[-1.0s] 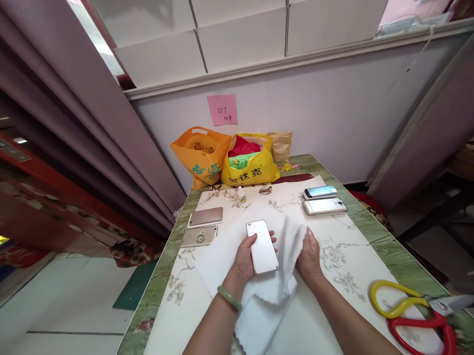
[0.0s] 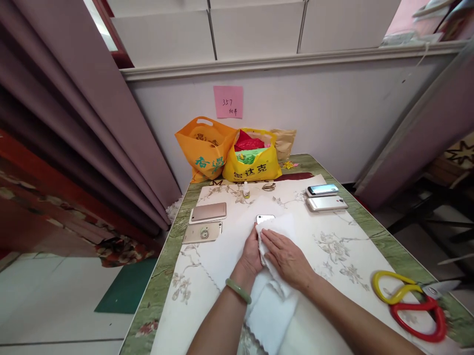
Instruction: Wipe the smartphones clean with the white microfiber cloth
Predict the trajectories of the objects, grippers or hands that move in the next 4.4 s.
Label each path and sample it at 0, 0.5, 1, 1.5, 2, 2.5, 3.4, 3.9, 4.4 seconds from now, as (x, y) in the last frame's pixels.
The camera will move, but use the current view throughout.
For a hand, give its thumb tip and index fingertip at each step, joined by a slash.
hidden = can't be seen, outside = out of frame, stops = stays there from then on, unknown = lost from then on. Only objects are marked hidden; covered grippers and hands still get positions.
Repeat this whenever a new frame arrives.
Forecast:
white microfiber cloth: (263, 281) (260, 284) (260, 282) (259, 278) (259, 279) (259, 278) (257, 272) (262, 270) (260, 274)
left hand: (261, 222)/(273, 229) (266, 227)/(277, 226) (264, 224)/(276, 225) (263, 224)/(276, 225) (263, 223)/(277, 227) (261, 224)/(275, 224) (264, 241)/(263, 240) unknown
right hand: (268, 252)/(260, 235) (279, 269)/(266, 258) (273, 259)/(262, 246) (270, 235)/(262, 222) (269, 247)/(258, 234) (273, 262)/(261, 248) (263, 266)/(250, 257) (269, 221)/(259, 215) (279, 220)/(274, 216)

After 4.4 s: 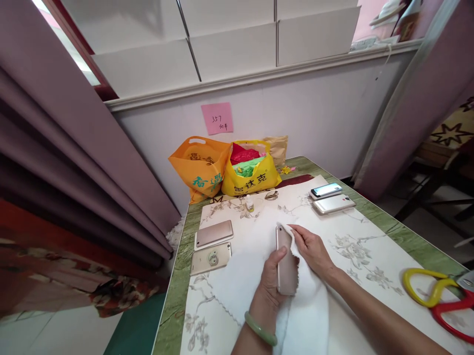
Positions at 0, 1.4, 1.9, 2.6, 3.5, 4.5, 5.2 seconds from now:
white and pale gold smartphone: (286, 259) (283, 251) (280, 249) (290, 262) (263, 249) (273, 243) (302, 251)
white microfiber cloth: (285, 299) (308, 302) (300, 306) (296, 312) (290, 313) (294, 292) (302, 309)
left hand: (282, 245)/(293, 253) (274, 240)/(275, 240) (271, 239)/(279, 237) (281, 240)/(287, 236) (247, 245)/(253, 241) (279, 241)/(289, 260) (274, 236)/(288, 238)
right hand: (293, 232)/(286, 227) (372, 255)/(363, 248) (300, 255)/(304, 257) (292, 230)/(299, 244) (285, 256)/(295, 268) (300, 243)/(297, 256) (323, 228)/(320, 240)

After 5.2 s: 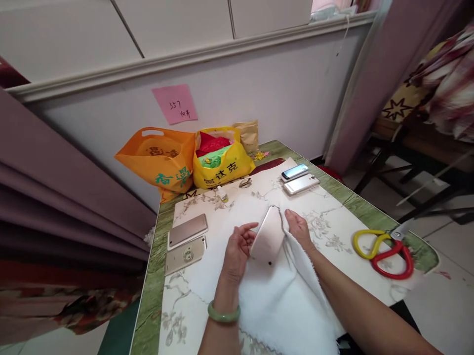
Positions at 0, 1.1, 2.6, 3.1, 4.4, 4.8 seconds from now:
white and pale gold smartphone: (268, 237) (243, 234) (249, 236) (261, 241) (248, 224) (250, 235)
white microfiber cloth: (268, 288) (258, 284) (265, 287) (266, 287) (262, 281) (260, 283)
left hand: (240, 227)/(255, 226) (237, 226)/(243, 229) (249, 232)/(251, 236) (258, 232)/(259, 227) (253, 232)/(253, 225) (252, 237)/(249, 226)
right hand: (286, 212)/(285, 223) (261, 236)/(269, 246) (264, 236)/(263, 240) (266, 232)/(263, 235) (265, 232)/(264, 237) (278, 218)/(277, 231)

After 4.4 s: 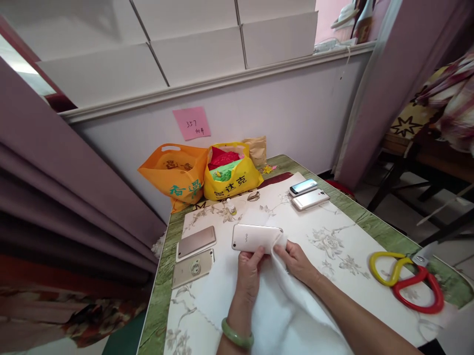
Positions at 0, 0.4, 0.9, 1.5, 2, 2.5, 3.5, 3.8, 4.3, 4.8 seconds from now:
white and pale gold smartphone: (258, 239) (260, 250) (258, 251) (261, 253) (261, 252) (261, 251) (279, 264) (278, 262) (268, 243) (279, 254)
white microfiber cloth: (273, 301) (270, 303) (276, 300) (271, 306) (272, 304) (272, 299) (279, 305) (279, 301) (276, 290) (283, 292)
left hand: (263, 247)/(262, 240) (262, 253)/(259, 240) (248, 245)/(252, 242) (253, 245)/(259, 241) stops
right hand: (275, 247)/(274, 253) (289, 234)/(287, 247) (298, 225)/(298, 235) (261, 238)/(271, 239) (267, 238)/(273, 249) (268, 239)/(270, 251) (284, 227)/(292, 238) (283, 225)/(286, 236) (278, 230)/(284, 241) (283, 231)/(283, 240)

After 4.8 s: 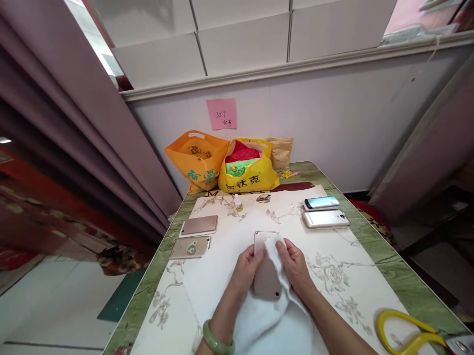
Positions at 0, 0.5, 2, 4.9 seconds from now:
white and pale gold smartphone: (267, 265) (252, 240) (272, 259) (255, 252)
left hand: (266, 255)/(269, 255) (240, 232)/(245, 235) (268, 250)/(271, 255) (248, 250)/(256, 240)
right hand: (278, 244)/(277, 252) (268, 254)/(269, 263) (286, 239)/(278, 242) (238, 268)/(239, 242)

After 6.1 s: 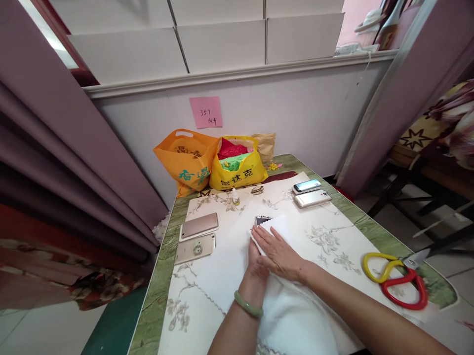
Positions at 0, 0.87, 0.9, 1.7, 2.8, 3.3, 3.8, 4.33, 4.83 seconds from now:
white microfiber cloth: (274, 286) (279, 296) (279, 297) (277, 291) (280, 290) (284, 292) (280, 288) (280, 283) (274, 279)
right hand: (256, 259)/(251, 232) (272, 265)/(275, 235) (272, 269)/(274, 238) (256, 240)/(261, 219) (296, 243)/(298, 247) (286, 237)/(279, 238) (254, 254)/(251, 226) (254, 240)/(255, 214) (255, 224)/(260, 205)

